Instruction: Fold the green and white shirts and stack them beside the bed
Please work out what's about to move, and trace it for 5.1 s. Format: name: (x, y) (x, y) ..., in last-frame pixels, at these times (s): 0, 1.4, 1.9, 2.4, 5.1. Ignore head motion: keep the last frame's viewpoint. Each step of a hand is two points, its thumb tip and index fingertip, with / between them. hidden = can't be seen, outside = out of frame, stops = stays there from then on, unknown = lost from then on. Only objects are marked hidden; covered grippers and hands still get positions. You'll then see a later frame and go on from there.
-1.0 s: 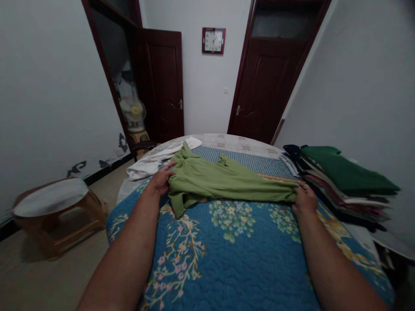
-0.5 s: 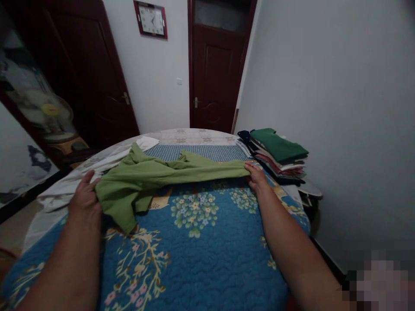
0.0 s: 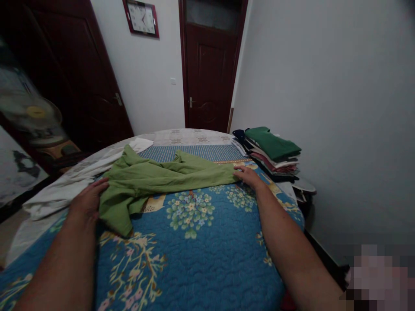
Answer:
light green T-shirt: (165, 176) (167, 190) (170, 85) (176, 155) (180, 175)
right hand: (233, 173)/(234, 170) (226, 171)/(225, 170) unknown

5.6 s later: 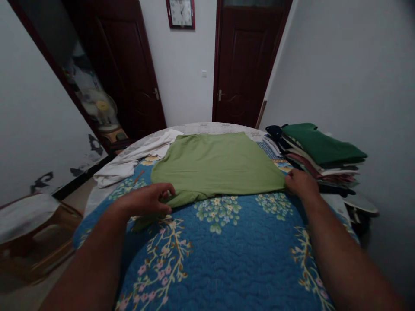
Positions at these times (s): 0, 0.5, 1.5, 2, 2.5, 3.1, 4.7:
light green T-shirt: (214, 166) (215, 164) (215, 161) (216, 162) (210, 167) (205, 167) (210, 169)
left hand: (167, 203)/(170, 192) (169, 180)/(167, 179) (178, 181)/(178, 181) (179, 196)/(183, 197) (175, 187)/(173, 188) (162, 170)/(153, 168) unknown
right hand: (288, 178)/(288, 177) (273, 181)/(271, 180) stops

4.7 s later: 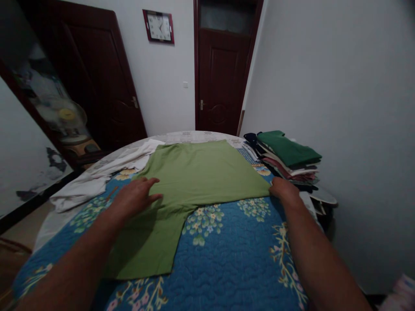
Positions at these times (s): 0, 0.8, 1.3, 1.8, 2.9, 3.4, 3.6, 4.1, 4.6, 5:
right hand: (273, 187)/(272, 184) (195, 180)/(196, 172) (236, 164)/(239, 160) (246, 164)/(250, 163) (246, 164)/(245, 163) (247, 163)/(247, 164) (247, 164)/(246, 165) (252, 164)/(254, 164) (235, 172)/(242, 169) (251, 180)/(258, 174)

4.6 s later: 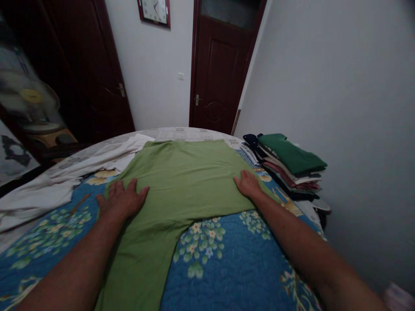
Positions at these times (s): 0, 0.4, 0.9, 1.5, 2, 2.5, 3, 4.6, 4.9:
left hand: (147, 186)/(134, 180) (147, 186)/(135, 180) (143, 185)/(131, 180) (165, 199)/(164, 185) (165, 196)/(162, 183) (164, 195)/(162, 183) (164, 195)/(161, 183) (149, 167)/(146, 161) (140, 171)/(137, 163)
right hand: (235, 178)/(242, 174) (253, 188)/(260, 181) (253, 192)/(256, 190) (180, 177)/(183, 168) (169, 182)/(171, 172) (201, 173)/(203, 168) (224, 174)/(226, 169) (226, 188)/(222, 182) (225, 188)/(222, 182)

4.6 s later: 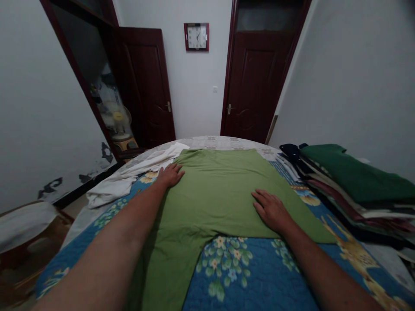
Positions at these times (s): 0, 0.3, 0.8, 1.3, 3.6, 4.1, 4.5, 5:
light green T-shirt: (219, 194) (215, 194) (216, 188) (218, 189) (222, 170) (217, 169) (217, 169) (216, 183)
left hand: (183, 171)/(181, 165) (176, 174)/(174, 166) (162, 193)/(163, 184) unknown
right hand: (255, 203)/(252, 194) (255, 203)/(251, 194) (261, 201)/(261, 193) (296, 213)/(298, 205) (285, 161)/(282, 165) (283, 178)/(285, 172) (287, 174)/(283, 171) (301, 197)/(298, 196)

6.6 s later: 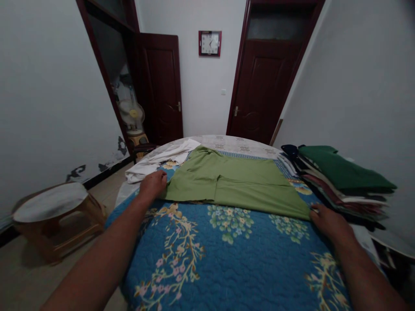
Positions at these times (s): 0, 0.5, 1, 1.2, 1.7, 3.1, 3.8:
left hand: (165, 176)/(166, 175) (206, 193)/(205, 182) (208, 197)/(205, 182) (206, 197)/(203, 181) (193, 184)/(187, 175) (183, 187)/(175, 179) (203, 191)/(202, 179)
right hand: (311, 211)/(312, 209) (299, 204)/(297, 198) (223, 190)/(222, 179) (203, 185)/(204, 177) (207, 187)/(214, 177) (279, 193)/(286, 190) (279, 194)/(283, 190)

